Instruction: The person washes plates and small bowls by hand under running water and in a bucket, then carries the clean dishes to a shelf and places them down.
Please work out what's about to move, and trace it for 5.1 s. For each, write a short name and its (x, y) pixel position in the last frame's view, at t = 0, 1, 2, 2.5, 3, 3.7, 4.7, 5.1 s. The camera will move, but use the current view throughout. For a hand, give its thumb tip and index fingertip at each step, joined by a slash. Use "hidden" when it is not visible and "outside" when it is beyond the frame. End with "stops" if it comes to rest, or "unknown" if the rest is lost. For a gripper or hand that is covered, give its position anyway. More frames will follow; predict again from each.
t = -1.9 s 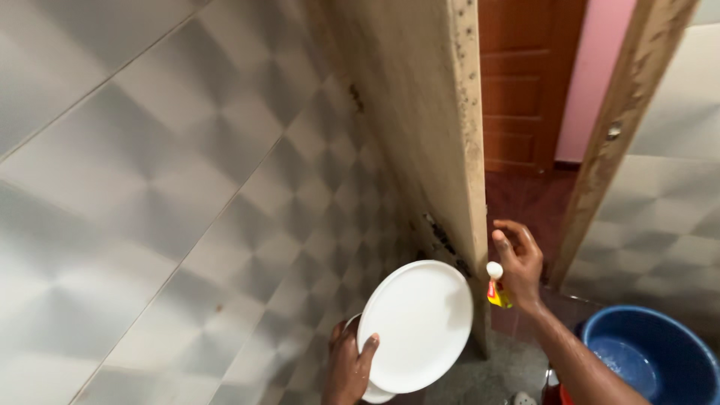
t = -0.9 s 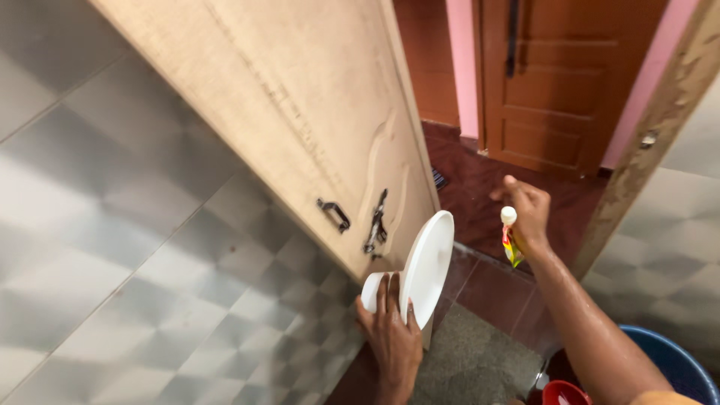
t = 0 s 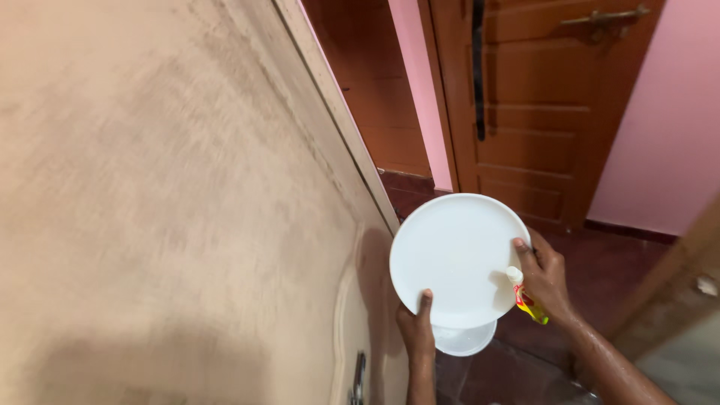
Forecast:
stack of large white plates: (460, 260) (434, 107) (354, 91) (291, 126) (255, 165) (222, 242) (184, 330) (173, 375)
small white bowl: (464, 335) (412, 121) (354, 92) (308, 129) (278, 167) (249, 224) (200, 291) (203, 328)
yellow dish soap pouch: (526, 299) (465, 125) (381, 103) (323, 118) (269, 143) (231, 221) (180, 313) (170, 342)
left hand: (429, 289)/(422, 283) (399, 132)/(389, 128) (337, 102)/(333, 109) (285, 143)/(289, 148) (258, 183)/(260, 190) (242, 247)/(247, 250) (211, 309)/(217, 315) (223, 328)/(234, 339)
right hand: (518, 241)/(515, 228) (471, 92)/(473, 89) (368, 81)/(367, 79) (299, 108)/(298, 113) (244, 147)/(244, 154) (208, 233)/(203, 241) (163, 336)/(171, 344) (153, 369)/(159, 377)

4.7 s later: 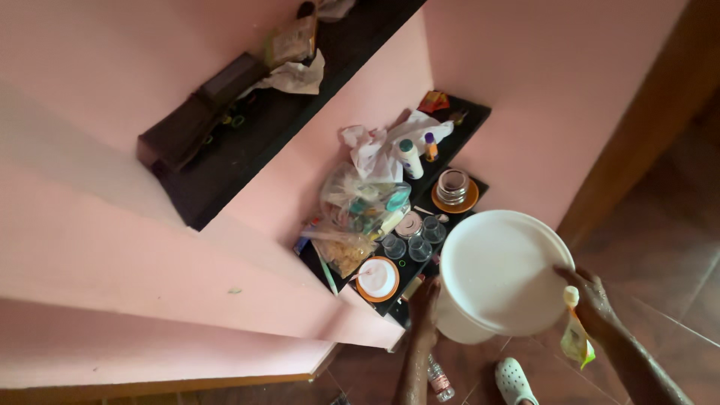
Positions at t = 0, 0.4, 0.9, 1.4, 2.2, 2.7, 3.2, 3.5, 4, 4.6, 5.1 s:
stack of large white plates: (506, 272) (525, 228) (510, 216) (480, 225) (477, 223) (492, 218) (507, 217) (491, 215) (456, 189) (455, 186) (448, 183)
small white bowl: (461, 321) (449, 256) (432, 264) (391, 278) (373, 280) stops
yellow dish soap pouch: (576, 334) (579, 283) (565, 259) (531, 264) (524, 263) (531, 264) (536, 266) (531, 266) (533, 240) (530, 231) (499, 232)
left hand: (435, 285)/(440, 286) (422, 262)/(417, 256) (419, 285)/(416, 290) (388, 304)/(391, 304) (375, 296)/(380, 299) (379, 302)/(377, 303) (450, 252)/(454, 251) (469, 239)/(466, 235) (448, 211)/(441, 208) (443, 204)/(440, 204) (463, 227)/(460, 222)
right hand: (562, 273)/(557, 271) (567, 231)/(561, 229) (545, 211)/(541, 211) (512, 220)/(511, 221) (507, 217)/(508, 219) (519, 217)/(521, 220) (536, 222)/(537, 225) (529, 220)/(527, 225) (549, 194)/(540, 214) (545, 190)/(540, 205) (511, 193)/(512, 213)

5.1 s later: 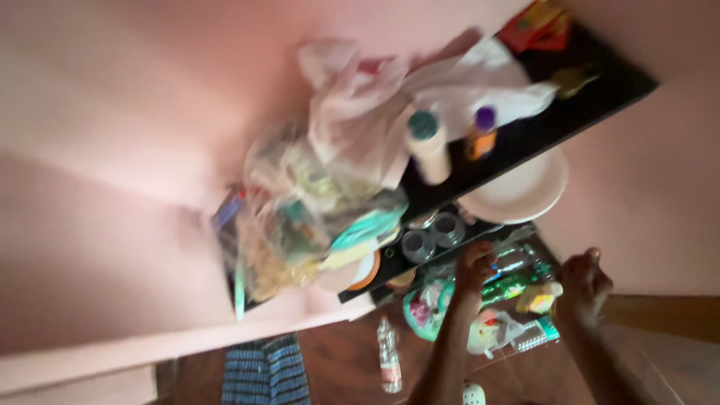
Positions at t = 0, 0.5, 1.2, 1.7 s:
yellow dish soap pouch: (538, 299) (452, 324) (381, 295) (378, 296)
left hand: (488, 255)/(489, 242) (445, 327)/(442, 315) (379, 302)/(378, 298) (377, 313)/(369, 308)
right hand: (593, 250)/(577, 280) (488, 284)/(477, 303) (460, 289)/(442, 294) (432, 316)/(420, 295)

